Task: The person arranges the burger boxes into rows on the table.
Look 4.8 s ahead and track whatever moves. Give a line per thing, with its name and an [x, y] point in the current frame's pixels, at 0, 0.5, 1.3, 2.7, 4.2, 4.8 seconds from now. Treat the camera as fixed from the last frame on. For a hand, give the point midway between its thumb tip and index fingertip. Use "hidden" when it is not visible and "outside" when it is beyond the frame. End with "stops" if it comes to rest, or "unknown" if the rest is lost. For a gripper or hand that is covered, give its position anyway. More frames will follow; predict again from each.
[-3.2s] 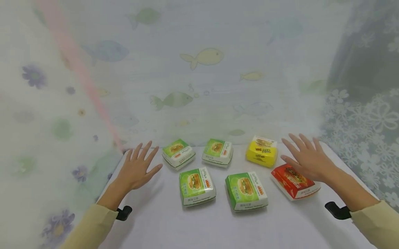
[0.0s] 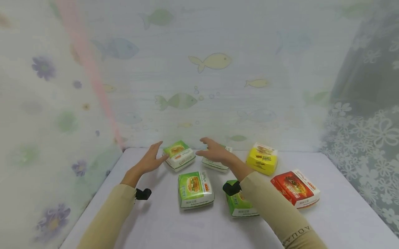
left hand: [164, 148] [164, 146] [166, 150] [168, 154] [162, 151] [165, 163]
right hand: [197, 145] [190, 148] [188, 154] [188, 156] [197, 156] [202, 169]

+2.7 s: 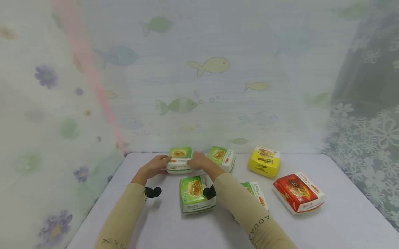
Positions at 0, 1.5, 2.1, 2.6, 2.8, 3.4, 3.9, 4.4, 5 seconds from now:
left hand: [169, 158] [163, 155] [166, 167] [176, 181] [178, 183] [184, 187] [181, 186] [181, 191] [180, 185]
right hand: [190, 160] [198, 160] [203, 172] [204, 178] [204, 177] [202, 179] [206, 186] [203, 178] [206, 188]

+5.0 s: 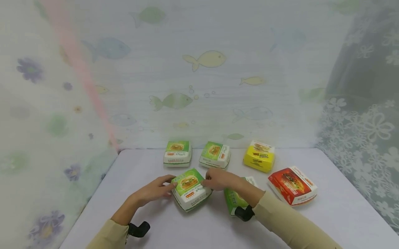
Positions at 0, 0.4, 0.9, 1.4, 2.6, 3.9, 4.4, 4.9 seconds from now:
green and white burger box: [191, 189] [191, 189] [188, 188] [186, 188] [168, 190] stops
left hand: [176, 182] [174, 183] [175, 180] [173, 180] [155, 181] [158, 169] [174, 162] [189, 154]
right hand: [202, 184] [199, 175] [200, 188] [198, 188] [180, 190] [201, 179] [221, 174] [233, 159]

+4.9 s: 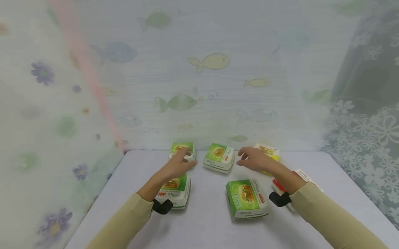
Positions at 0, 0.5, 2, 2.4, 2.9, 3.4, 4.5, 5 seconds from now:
left hand: [193, 155] [204, 156] [207, 155] [208, 160] [210, 162] [210, 161] [208, 157] [205, 157]
right hand: [236, 160] [234, 148] [230, 157] [229, 153] [228, 155] [230, 159] [229, 156] [235, 161]

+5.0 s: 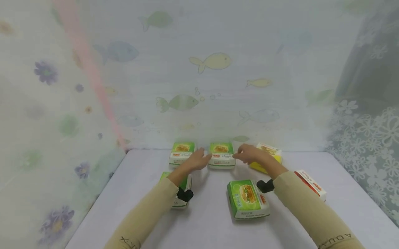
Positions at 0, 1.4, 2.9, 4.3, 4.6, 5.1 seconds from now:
green and white burger box: [248, 199] [248, 199] [242, 196] [240, 198] stops
left hand: [206, 151] [225, 185] [225, 188] [221, 190] [223, 187] [223, 188]
right hand: [234, 157] [248, 179] [250, 182] [246, 190] stops

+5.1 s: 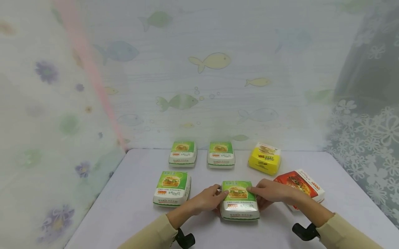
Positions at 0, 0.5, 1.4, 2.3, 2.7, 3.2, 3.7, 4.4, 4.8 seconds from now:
green and white burger box: [239, 200] [237, 197] [222, 189] [223, 191] stops
left hand: [224, 191] [222, 187] [210, 185] [210, 187] [209, 186] [206, 171] [212, 170] [236, 161] [243, 152]
right hand: [248, 194] [246, 191] [232, 184] [232, 186] [234, 187] [243, 190] [256, 189] [272, 167] [275, 154]

